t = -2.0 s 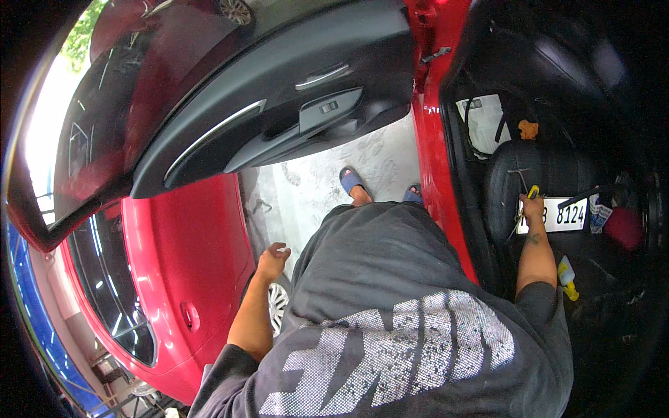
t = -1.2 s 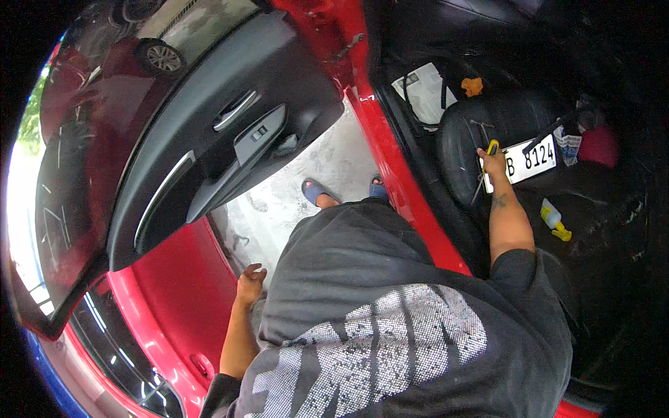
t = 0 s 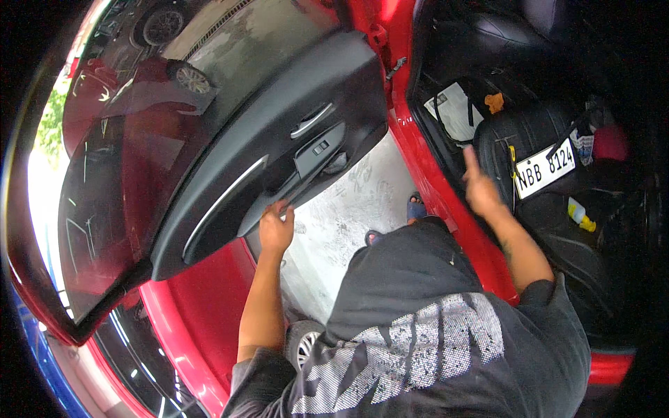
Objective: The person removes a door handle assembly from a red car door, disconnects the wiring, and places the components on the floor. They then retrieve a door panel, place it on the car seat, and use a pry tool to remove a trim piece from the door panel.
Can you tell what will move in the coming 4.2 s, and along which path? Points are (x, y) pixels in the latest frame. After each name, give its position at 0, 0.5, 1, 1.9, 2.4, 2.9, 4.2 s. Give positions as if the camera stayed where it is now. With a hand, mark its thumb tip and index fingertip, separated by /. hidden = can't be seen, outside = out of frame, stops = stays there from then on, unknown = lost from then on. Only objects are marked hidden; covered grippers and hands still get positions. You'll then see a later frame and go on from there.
forked metal pry tool: (467, 153) (392, 218) (349, 206) (362, 148) (355, 143) stops
left hand: (293, 210)/(286, 204) (309, 189)/(293, 171) (318, 172)/(292, 168) (317, 164)/(294, 165) stops
right hand: (475, 182)/(473, 154) (396, 219)/(390, 211) (359, 208)/(351, 206) (377, 152)/(367, 148) (373, 143)/(361, 139) (374, 144)/(362, 140) (369, 145)/(366, 141)

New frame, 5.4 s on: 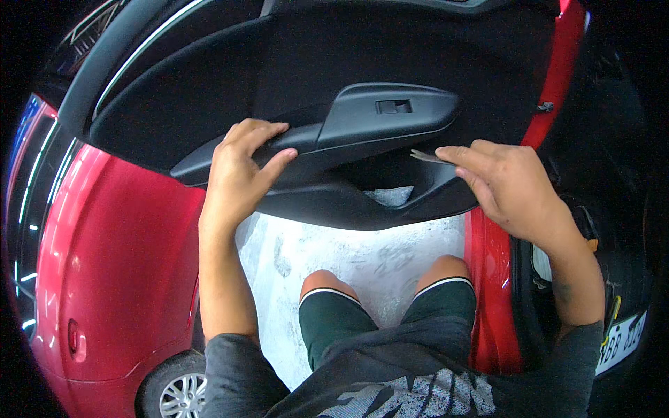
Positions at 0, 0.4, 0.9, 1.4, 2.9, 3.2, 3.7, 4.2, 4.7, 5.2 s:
forked metal pry tool: (433, 159) (372, 182) (356, 172) (375, 185) (476, 108) (474, 105) (481, 110) (461, 137) (452, 133) (446, 133)
left hand: (291, 155)/(283, 125) (294, 159)/(284, 126) (292, 154)/(284, 126) (295, 153)/(286, 132) (348, 143)/(311, 126) (350, 142)/(311, 128) (344, 145)/(313, 129) (325, 146)/(309, 125) (329, 145)/(308, 128) (334, 144)/(308, 126)
right hand: (465, 172)/(451, 154) (396, 190)/(389, 179) (366, 183)/(362, 172) (382, 196)/(377, 179) (495, 134)/(489, 123) (498, 127)/(490, 119) (491, 121)/(482, 118) (477, 154)/(466, 137) (480, 153)/(465, 139) (467, 155)/(455, 138)

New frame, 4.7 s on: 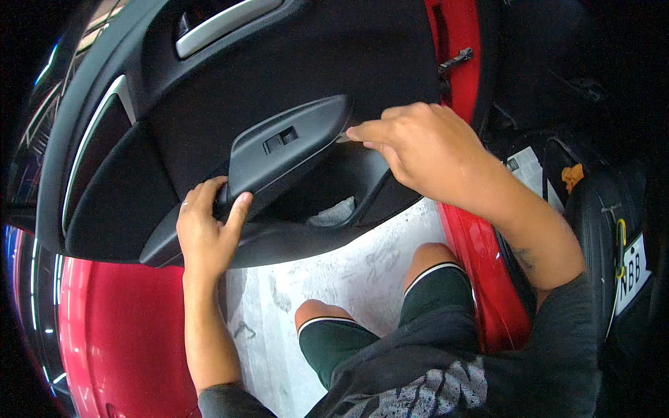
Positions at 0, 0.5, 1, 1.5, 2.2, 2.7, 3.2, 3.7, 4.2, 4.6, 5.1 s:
forked metal pry tool: (347, 137) (344, 139) (349, 133) (433, 129) (400, 197) (419, 180) (499, 115) hidden (623, 116) (607, 215) hidden
window switch trim panel: (284, 142) (284, 144) (280, 128) (283, 127) (330, 211) (327, 205) (289, 221) stops
left hand: (243, 196)/(222, 186) (248, 193)/(224, 184) (281, 180)/(236, 139) (273, 165)/(234, 103) (305, 234)/(306, 233) (335, 245)/(314, 231) (276, 280)/(261, 248) (212, 178)/(207, 182) (209, 185)/(204, 200) (210, 181)/(204, 195) (209, 188)/(204, 205)
right hand: (385, 143)/(365, 135) (376, 151)/(356, 138) (349, 142)/(340, 122) (383, 144)/(385, 122) (366, 223)/(375, 170) (381, 194)/(395, 157) (499, 139)/(500, 119) unknown

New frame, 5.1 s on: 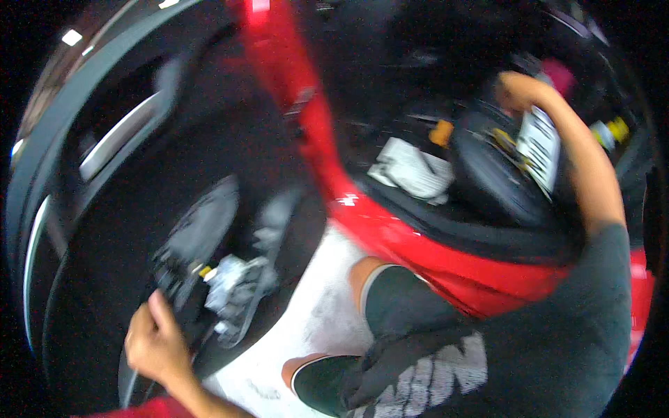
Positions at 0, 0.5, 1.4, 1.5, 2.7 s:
left hand: (154, 294)/(155, 314) (175, 277)/(173, 296) (158, 317)/(159, 333) (167, 310)/(167, 329) (181, 317)/(168, 319)
right hand: (511, 108)/(512, 106) (515, 129)/(514, 107) (530, 143)/(537, 138) (534, 147)/(542, 141) (373, 261)/(355, 196)

